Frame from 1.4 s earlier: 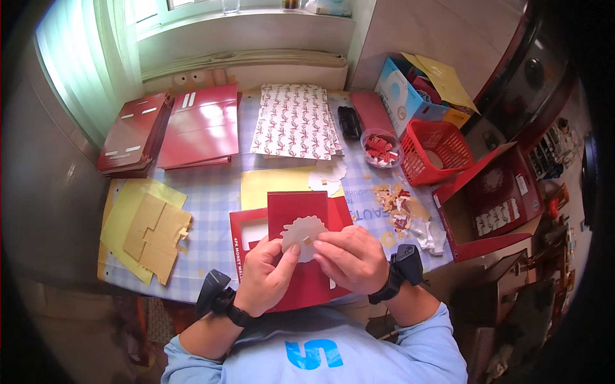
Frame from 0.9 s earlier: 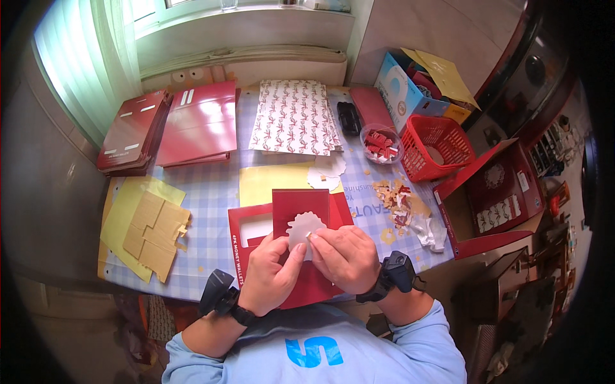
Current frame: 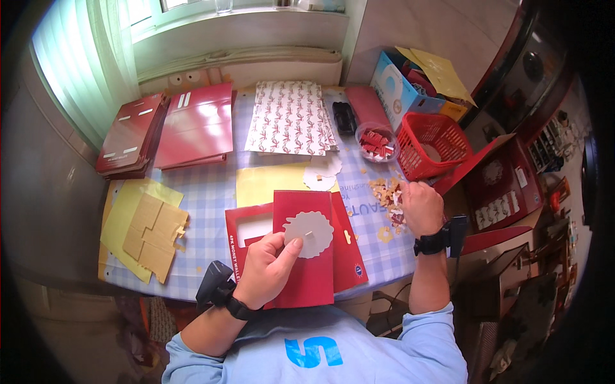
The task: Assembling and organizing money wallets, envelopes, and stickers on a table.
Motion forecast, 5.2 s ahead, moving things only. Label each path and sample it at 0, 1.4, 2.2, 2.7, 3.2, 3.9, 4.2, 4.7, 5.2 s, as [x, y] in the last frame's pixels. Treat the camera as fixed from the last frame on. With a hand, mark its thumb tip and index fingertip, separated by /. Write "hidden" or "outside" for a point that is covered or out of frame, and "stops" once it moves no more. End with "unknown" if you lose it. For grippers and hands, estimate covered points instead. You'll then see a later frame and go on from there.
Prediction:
round white wreath sticker: [308, 234] [320, 254] [316, 248] [307, 254] [305, 255] [300, 257] [306, 259] [320, 272] [326, 262]
bunch of red money wallets and envelopes: [304, 250] [298, 253] [302, 254] [306, 267] [305, 267] [303, 269] [305, 271] [311, 274] [316, 256]
left hand: [298, 241]/[304, 241] [286, 254]/[296, 248] [298, 258]/[303, 253] [291, 279]/[279, 227] [287, 283]/[279, 228] [282, 288]/[275, 234] [284, 287]/[273, 234] [288, 286]/[298, 224] [287, 266]/[286, 256]
right hand: [406, 185]/[410, 191] [347, 255]/[352, 256] [321, 267]/[317, 236] [319, 273]/[312, 244] [316, 274]/[308, 247] [308, 286]/[303, 252] [315, 285]/[309, 251] [329, 271]/[312, 241] [341, 260]/[343, 254]

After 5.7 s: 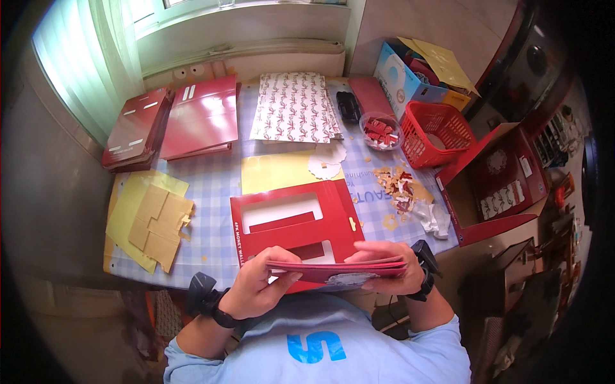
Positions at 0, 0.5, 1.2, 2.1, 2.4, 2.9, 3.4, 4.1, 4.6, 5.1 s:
round white wreath sticker: [350, 279] [361, 276] [394, 253] [382, 262] [372, 258] [336, 269] [313, 276] [311, 279] [306, 284] [309, 261]
bunch of red money wallets and envelopes: [334, 272] [345, 267] [377, 246] [345, 259] [329, 258] [309, 268] [287, 272] [285, 275] [280, 278] [279, 261]
red two-window packaging box: [296, 235] [296, 235] [306, 267] [314, 285] [309, 285] [316, 293] [296, 291] [290, 294] [290, 297] [296, 286]
left hand: [296, 277]/[295, 268] [309, 269]/[308, 246] [284, 285]/[303, 259] [293, 299]/[315, 278] [295, 302]/[316, 279] [307, 309]/[326, 291] [237, 267]/[224, 224] [225, 268]/[208, 224] [231, 271]/[223, 225] [232, 255]/[207, 214]
right hand: [363, 287]/[357, 247] [372, 281]/[364, 260] [401, 255]/[393, 238] [384, 261]/[375, 247] [388, 260]/[379, 243] [365, 271]/[354, 252] [351, 287]/[338, 264] [342, 294]/[327, 271] [334, 301]/[324, 280] [341, 260]/[330, 243]

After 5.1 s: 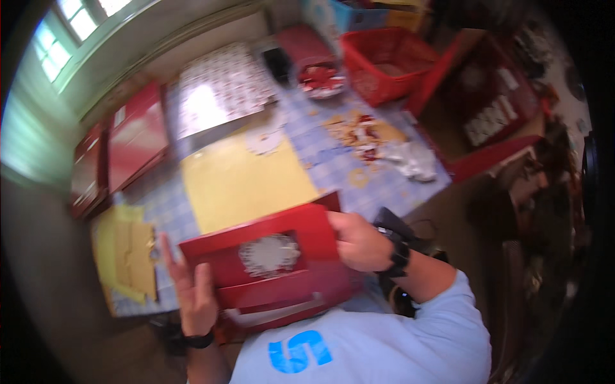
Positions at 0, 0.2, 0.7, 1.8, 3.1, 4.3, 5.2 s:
round white wreath sticker: [269, 255] [249, 217] [249, 210] [249, 210] [245, 213] [191, 210] hidden
bunch of red money wallets and envelopes: [236, 264] [224, 233] [225, 224] [225, 224] [219, 224] [176, 224] hidden
red two-window packaging box: [271, 281] [268, 240] [269, 239] [269, 239] [265, 237] [203, 235] [164, 248]
white bow-patterned money wallet sheet: [219, 91] [219, 91] [219, 91] [219, 91] [219, 91] [220, 87] [192, 114]
left hand: [200, 265]/[163, 232] [198, 250]/[175, 222] [245, 274]/[248, 238] [267, 284]/[246, 239] [261, 260]/[253, 239] [194, 235]/[185, 218] [157, 186]/[157, 153]
right hand: [312, 241]/[296, 224] [319, 198]/[308, 186] [292, 270]/[268, 225] [293, 267]/[264, 229] [300, 232]/[279, 209] [259, 116]/[254, 94] [318, 32]/[309, 33]

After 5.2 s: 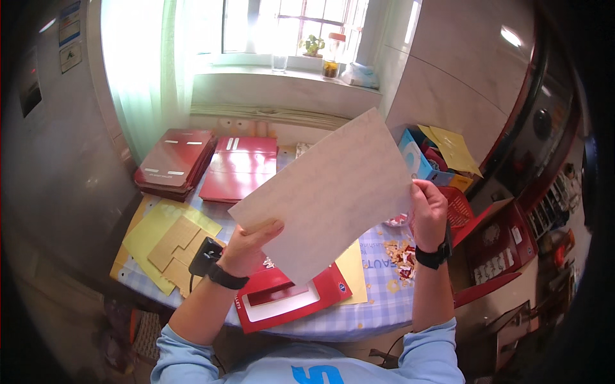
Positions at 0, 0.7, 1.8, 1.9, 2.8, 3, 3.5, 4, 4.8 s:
white bow-patterned money wallet sheet: [327, 197] [268, 274] [316, 278] [316, 280] [313, 303] [306, 313] [317, 284] [328, 255] [315, 243]
left hand: [277, 226]/[279, 203] [228, 230]/[291, 224] [281, 280]/[296, 272] [281, 281]/[297, 272] [288, 293]/[299, 288] [303, 302]/[317, 299] [290, 294]/[302, 290] [299, 273]/[309, 269] [296, 265]/[304, 251]
right hand: [413, 186]/[407, 183] [306, 301]/[292, 285] [350, 289]/[341, 276] [350, 290]/[341, 276] [342, 290]/[329, 274] [332, 293]/[320, 284] [349, 261]/[337, 260] [332, 262]/[316, 258] [316, 276]/[307, 262]

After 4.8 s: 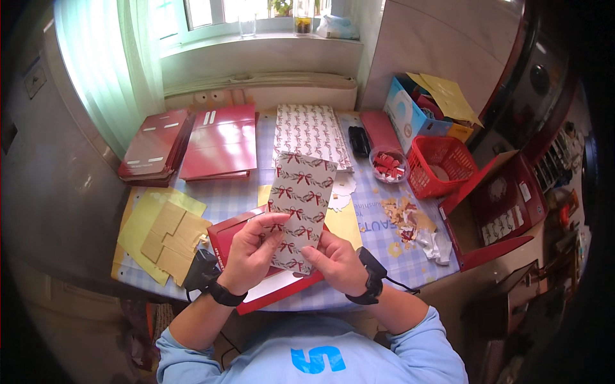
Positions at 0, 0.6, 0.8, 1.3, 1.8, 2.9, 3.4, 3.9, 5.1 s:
white bow-patterned money wallet sheet: [300, 211] [245, 199] [241, 192] [242, 191] [247, 161] [253, 184] [258, 174] [253, 173] [306, 279]
white bow-patterned money wallet sheet: [307, 132] [307, 132] [307, 132] [311, 135] [314, 159] [287, 219] [265, 217] [278, 233] [303, 207]
left hand: [283, 237]/[290, 221] [229, 210]/[212, 168] [227, 201]/[238, 180] [228, 199]/[239, 180] [216, 194]/[258, 185] [197, 228]/[263, 208] [270, 237]/[281, 213] [240, 206]/[266, 205] [302, 240]/[302, 240]
right hand: [305, 248]/[296, 233] [298, 217]/[299, 206] [335, 174]/[337, 152] [341, 153]/[341, 152] [411, 115]/[406, 117] [328, 214]/[346, 201] [293, 261]/[288, 235] [309, 250]/[312, 250] [322, 224]/[315, 220]

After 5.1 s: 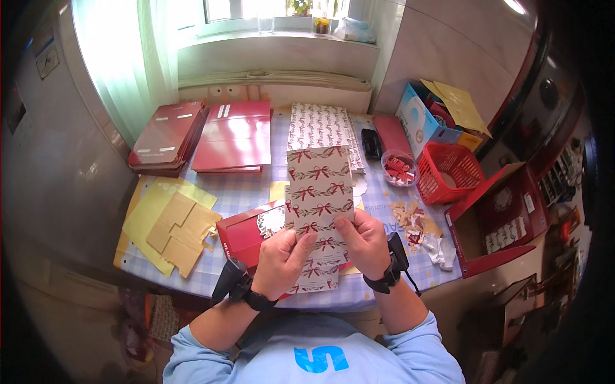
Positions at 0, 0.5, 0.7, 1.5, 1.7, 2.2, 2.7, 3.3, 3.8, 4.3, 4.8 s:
white bow-patterned money wallet sheet: [315, 276] [285, 198] [266, 199] [310, 246] [303, 230] [311, 210] [298, 235] [312, 227] [264, 194] stops
white bow-patterned money wallet sheet: [320, 204] [312, 212] [294, 225] [312, 246] [303, 230] [312, 210] [306, 235] [322, 226] [274, 193] stops
left hand: [314, 238]/[312, 238] [310, 242]/[302, 229] [296, 242]/[269, 209] [277, 198]/[286, 212] [262, 184]/[275, 196] [296, 217]/[300, 224] [325, 259]/[332, 228] [335, 253]/[302, 201] [284, 211]/[269, 178] [281, 213]/[261, 180] [281, 214]/[264, 181]
right hand: [334, 223]/[327, 219] [316, 263]/[322, 226] [308, 267]/[313, 228] [321, 223]/[322, 223] [320, 232]/[320, 234] [332, 230]/[326, 234] [335, 245]/[318, 255] [335, 238]/[338, 222] [390, 141]/[400, 140] [385, 145]/[401, 144] [399, 137]/[396, 133]

